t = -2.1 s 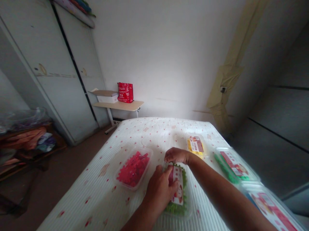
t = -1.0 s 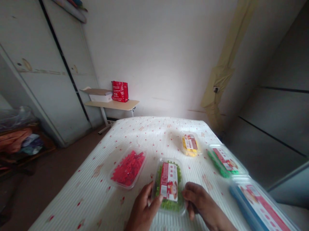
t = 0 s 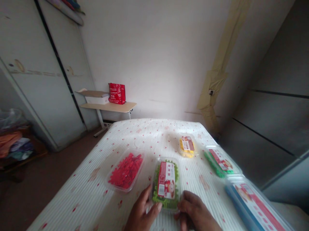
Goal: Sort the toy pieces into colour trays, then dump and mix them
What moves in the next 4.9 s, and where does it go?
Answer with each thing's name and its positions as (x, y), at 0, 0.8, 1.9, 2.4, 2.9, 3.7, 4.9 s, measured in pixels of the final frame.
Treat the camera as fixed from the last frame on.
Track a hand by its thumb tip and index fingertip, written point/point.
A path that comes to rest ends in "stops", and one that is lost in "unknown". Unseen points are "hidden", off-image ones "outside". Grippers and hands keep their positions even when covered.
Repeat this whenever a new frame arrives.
lidded tray of lime-green pieces: (166, 183) (175, 178) (205, 175) stops
tray of red pieces: (126, 171) (126, 171) (126, 171) (126, 171) (126, 171) (150, 173) (151, 175)
plain clear lid: (126, 169) (126, 169) (126, 169) (126, 169) (126, 169) (151, 171) (152, 174)
left hand: (159, 201)/(157, 184) (172, 197)/(165, 180) (201, 197)/(200, 181) (205, 202)/(200, 180) (117, 163)/(118, 159) (140, 175)/(140, 170) (139, 175)/(138, 168)
right hand: (177, 203)/(179, 206) (187, 191)/(191, 200) (223, 193)/(222, 203) unknown

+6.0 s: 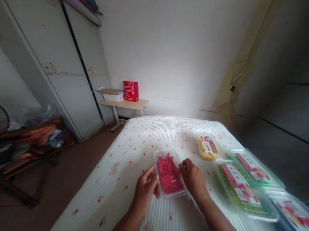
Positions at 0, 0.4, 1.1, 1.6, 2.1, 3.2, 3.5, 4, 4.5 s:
tray of yellow pieces: (208, 148) (208, 148) (208, 148) (208, 148) (208, 148) (208, 148) (208, 148) (206, 149) (190, 150)
clear lid with red and white label: (208, 144) (208, 144) (208, 144) (208, 144) (208, 144) (208, 144) (208, 144) (208, 142) (191, 144)
left hand: (158, 173)/(154, 166) (159, 173)/(154, 163) (158, 175)/(152, 161) (158, 175)/(155, 161) (156, 167)/(153, 159) (159, 155)/(158, 158) (158, 154)/(158, 156) (158, 153)/(157, 154) (156, 151)/(156, 148)
right hand: (182, 164)/(182, 168) (183, 165)/(181, 163) (181, 169)/(184, 173) (182, 170)/(184, 173) (181, 163)/(184, 168) (176, 151)/(174, 155) (178, 147)/(179, 149) (195, 149)/(203, 138) (188, 151)/(189, 141)

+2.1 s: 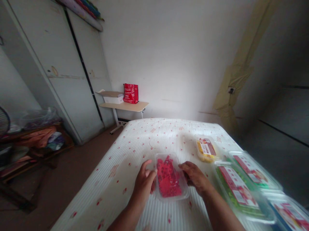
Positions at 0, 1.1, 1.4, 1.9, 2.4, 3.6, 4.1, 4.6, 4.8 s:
tray of yellow pieces: (206, 150) (206, 150) (206, 150) (205, 151) (189, 152) (188, 153) (188, 152) (188, 154) (188, 154)
clear lid with red and white label: (207, 147) (207, 147) (207, 147) (206, 144) (190, 146) (188, 145) (187, 146) (195, 134) (206, 131)
left hand: (155, 169)/(153, 161) (158, 157)/(157, 160) (158, 156)/(157, 158) (157, 155)/(156, 156) (155, 153)/(155, 150) (187, 150)/(184, 148) unknown
right hand: (180, 165)/(183, 170) (175, 153)/(174, 157) (177, 150)/(178, 151) (194, 151)/(202, 140) (187, 153)/(189, 143) (192, 149)/(191, 150) (188, 151)/(186, 152) (203, 137)/(202, 137) (216, 136)/(217, 139)

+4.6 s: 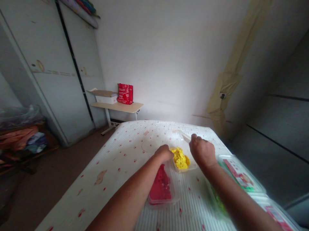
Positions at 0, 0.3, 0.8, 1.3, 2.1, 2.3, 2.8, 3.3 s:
plain clear lid: (162, 184) (162, 184) (159, 180) (172, 151) (181, 155) stops
clear lid with red and white label: (187, 139) (198, 136) (193, 168) (186, 208) stops
left hand: (172, 155)/(170, 152) (167, 154)/(163, 151) (151, 162)/(151, 160) (158, 135)/(159, 137) (172, 142)/(170, 140) (171, 143)/(169, 142) unknown
right hand: (195, 142)/(194, 142) (207, 142)/(207, 144) unknown

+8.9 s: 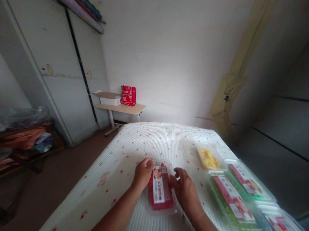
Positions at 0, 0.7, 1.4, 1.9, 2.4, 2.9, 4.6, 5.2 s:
tray of red pieces: (160, 189) (161, 188) (162, 190) (162, 189) (162, 190) (161, 189) (167, 184) (191, 157)
tray of yellow pieces: (209, 158) (209, 158) (209, 158) (209, 158) (209, 158) (209, 158) (206, 158) (210, 148)
plain clear lid: (210, 157) (210, 157) (210, 157) (210, 157) (210, 157) (210, 157) (207, 156) (211, 146)
clear lid with red and white label: (160, 185) (161, 185) (162, 188) (162, 187) (162, 188) (162, 187) (170, 181) (192, 154)
left hand: (153, 162)/(154, 161) (154, 160)/(155, 163) (149, 189)/(150, 189) (150, 190)/(145, 203) (149, 189)/(146, 203) (149, 189)/(145, 203) (161, 190)/(151, 183) (186, 162)/(182, 158)
right hand: (174, 176)/(173, 172) (171, 172)/(172, 178) (176, 185)/(179, 192) (176, 183)/(178, 193) (174, 183)/(177, 193) (176, 184)/(178, 192) (197, 159)/(201, 146) (201, 145)/(207, 138)

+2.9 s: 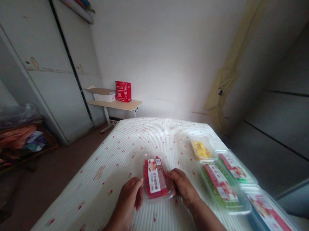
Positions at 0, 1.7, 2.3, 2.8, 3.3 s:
tray of red pieces: (155, 178) (163, 173) (185, 148) (199, 145) (204, 145)
tray of yellow pieces: (201, 150) (200, 149) (203, 140) (212, 140) (214, 139)
plain clear lid: (202, 148) (200, 147) (204, 138) (212, 138) (214, 138)
clear lid with red and white label: (155, 175) (163, 170) (185, 145) (199, 143) (204, 143)
left hand: (144, 179)/(141, 191) (156, 179)/(147, 174) (180, 153)/(176, 151) (196, 149)/(193, 148) (201, 152)/(196, 149)
right hand: (170, 173)/(171, 180) (191, 151)/(195, 139) (195, 137)/(201, 131) (204, 137)/(210, 131) (206, 138)/(210, 133)

